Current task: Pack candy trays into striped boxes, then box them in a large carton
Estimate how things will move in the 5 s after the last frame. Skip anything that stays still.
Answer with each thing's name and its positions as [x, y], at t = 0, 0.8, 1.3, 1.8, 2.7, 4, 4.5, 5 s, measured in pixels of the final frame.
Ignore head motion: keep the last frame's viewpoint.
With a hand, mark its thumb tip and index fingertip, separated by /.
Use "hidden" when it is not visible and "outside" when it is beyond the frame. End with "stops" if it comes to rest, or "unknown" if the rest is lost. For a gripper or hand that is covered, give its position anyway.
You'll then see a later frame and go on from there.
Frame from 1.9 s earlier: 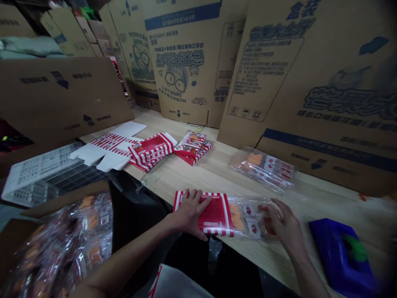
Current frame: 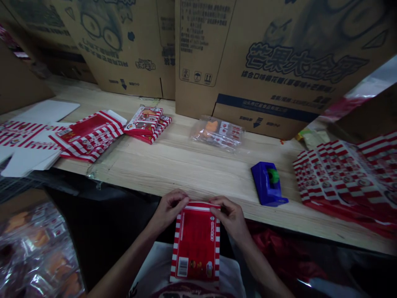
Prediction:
red and white striped candy box: [197, 242] [199, 242] [201, 242] [206, 239] [214, 252] [134, 101] [141, 116] [141, 116]
red and white striped candy box: [89, 128] [89, 128] [89, 128] [89, 128] [89, 128] [89, 128] [89, 128] [68, 133]
left hand: [189, 200]/[190, 206] [192, 199]/[193, 202] [198, 203]/[196, 206] [202, 201]/[198, 204] [216, 208]/[212, 210] [129, 118]/[126, 113] [119, 115]/[98, 107] [94, 138]/[65, 120]
right hand: [213, 206]/[212, 207] [214, 201]/[216, 205] [257, 201]/[256, 202] [286, 196]/[283, 197] [235, 215]/[240, 217] [215, 185]/[212, 188] [215, 185]/[211, 189] [214, 117]/[213, 115]

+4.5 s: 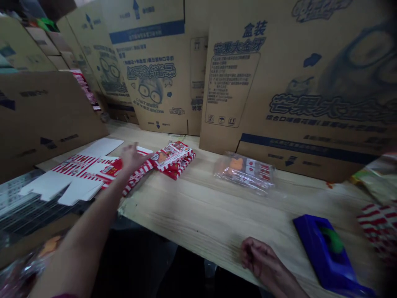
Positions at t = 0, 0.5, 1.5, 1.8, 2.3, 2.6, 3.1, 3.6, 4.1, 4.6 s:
red and white striped candy box: [126, 166] [112, 170] [180, 237] [182, 233] [187, 234] [190, 232] [208, 252] outside outside outside
clear wrapped candy tray: [246, 170] [243, 169] [242, 221] [239, 225] [238, 223] [236, 222] hidden hidden hidden hidden
left hand: [152, 155]/[137, 148] [130, 175]/[112, 159] [176, 267]/[185, 223] [184, 261]/[187, 218] [189, 265]/[194, 219] [193, 266]/[196, 219] [215, 276]/[196, 222] [211, 280]/[205, 240] [218, 268]/[213, 275] [218, 266]/[215, 274]
right hand: [249, 245]/[243, 248] [237, 155]/[236, 152] [229, 221]/[225, 221] [219, 202]/[215, 204] [226, 211]/[219, 213] [256, 212]/[251, 208] [238, 251]/[252, 253] [246, 280]/[247, 252] [252, 275]/[255, 283] [247, 274]/[243, 276]

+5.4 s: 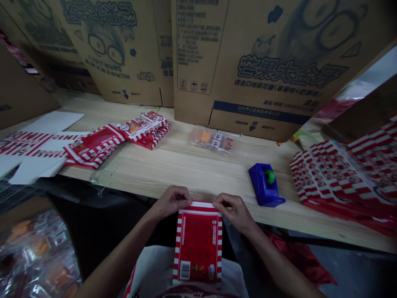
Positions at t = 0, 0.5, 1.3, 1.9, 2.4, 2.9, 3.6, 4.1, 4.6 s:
red and white striped candy box: [199, 244] [202, 242] [202, 240] [204, 242] [206, 244] [207, 243] [209, 242] [208, 242] [210, 248]
left hand: [194, 203]/[190, 205] [198, 200]/[190, 203] [199, 200]/[191, 207] [199, 203]/[198, 208] [199, 202]/[202, 207] [201, 210]/[203, 209] [202, 203]/[198, 205] [202, 203]/[199, 204] [206, 206]/[202, 208]
right hand: [213, 202]/[215, 208] [213, 201]/[220, 207] [218, 203]/[218, 210] [219, 208]/[221, 213] [224, 209]/[223, 210] [224, 211]/[224, 212] [284, 194]/[283, 197] [287, 204]/[284, 207] [281, 208]/[279, 212]

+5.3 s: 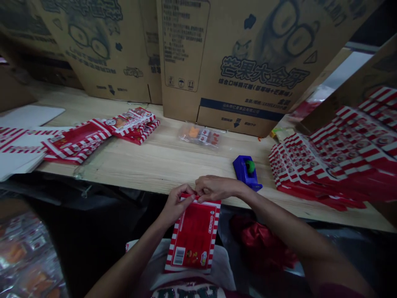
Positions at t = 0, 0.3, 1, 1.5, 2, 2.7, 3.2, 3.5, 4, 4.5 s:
red and white striped candy box: [195, 233] [191, 233] [192, 225] [127, 105] [126, 115] stops
red and white striped candy box: [78, 137] [78, 137] [78, 137] [78, 137] [99, 158] [127, 185] [150, 182] [152, 183] stops
clear wrapped candy tray: [201, 135] [201, 135] [201, 135] [201, 135] [201, 135] [199, 147] [201, 165] [198, 171] [200, 164] [202, 170]
left hand: [195, 195]/[193, 200] [192, 195]/[190, 200] [178, 230]/[182, 224] [129, 115]/[123, 108] unknown
right hand: [199, 201]/[204, 199] [193, 206]/[197, 195] [197, 185]/[200, 187] [194, 175]/[196, 179] [191, 141]/[193, 147] [191, 134]/[189, 137] [192, 149]/[190, 152] [183, 162]/[181, 154] [192, 170]/[183, 168] [196, 152]/[187, 149]

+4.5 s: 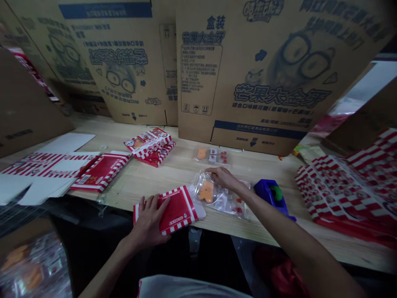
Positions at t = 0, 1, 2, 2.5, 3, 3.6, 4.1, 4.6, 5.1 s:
red and white striped candy box: [168, 212] [178, 212] [204, 265] [202, 269] [203, 271] [204, 274] [209, 271] [210, 271] [215, 277]
clear wrapped candy tray: [221, 195] [209, 203] hidden hidden hidden hidden hidden hidden hidden
left hand: [164, 232]/[169, 199] [177, 234]/[180, 198] [196, 238]/[193, 225] [191, 226]/[190, 217] [191, 224]/[189, 221] [195, 230]/[199, 227] [203, 228]/[200, 231] [205, 228]/[202, 229] [211, 231]/[208, 230]
right hand: [213, 175]/[203, 173] [216, 193]/[212, 189] [219, 228]/[218, 227] [217, 225]/[213, 222] [213, 221]/[214, 220] [219, 231]/[220, 234] [287, 212]/[287, 212] [294, 224]/[291, 226] [265, 231]/[264, 237]

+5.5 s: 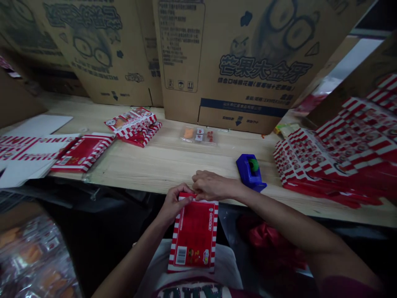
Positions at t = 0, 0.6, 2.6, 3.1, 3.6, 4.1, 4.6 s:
red and white striped candy box: [194, 233] [191, 231] [127, 115] stops
red and white striped candy box: [83, 152] [83, 152] hidden [129, 193] [137, 188] [142, 189] [147, 189]
clear wrapped candy tray: [198, 135] [198, 135] [194, 138] [196, 144] [193, 137] [189, 173] [187, 171]
left hand: [194, 198]/[191, 197] [185, 207]/[181, 191] unknown
right hand: [197, 198]/[201, 198] [192, 196]/[197, 197] [191, 127]/[192, 128] [191, 151]/[185, 138] [189, 138]/[181, 135] [179, 163]/[168, 162] [171, 172]/[166, 170]

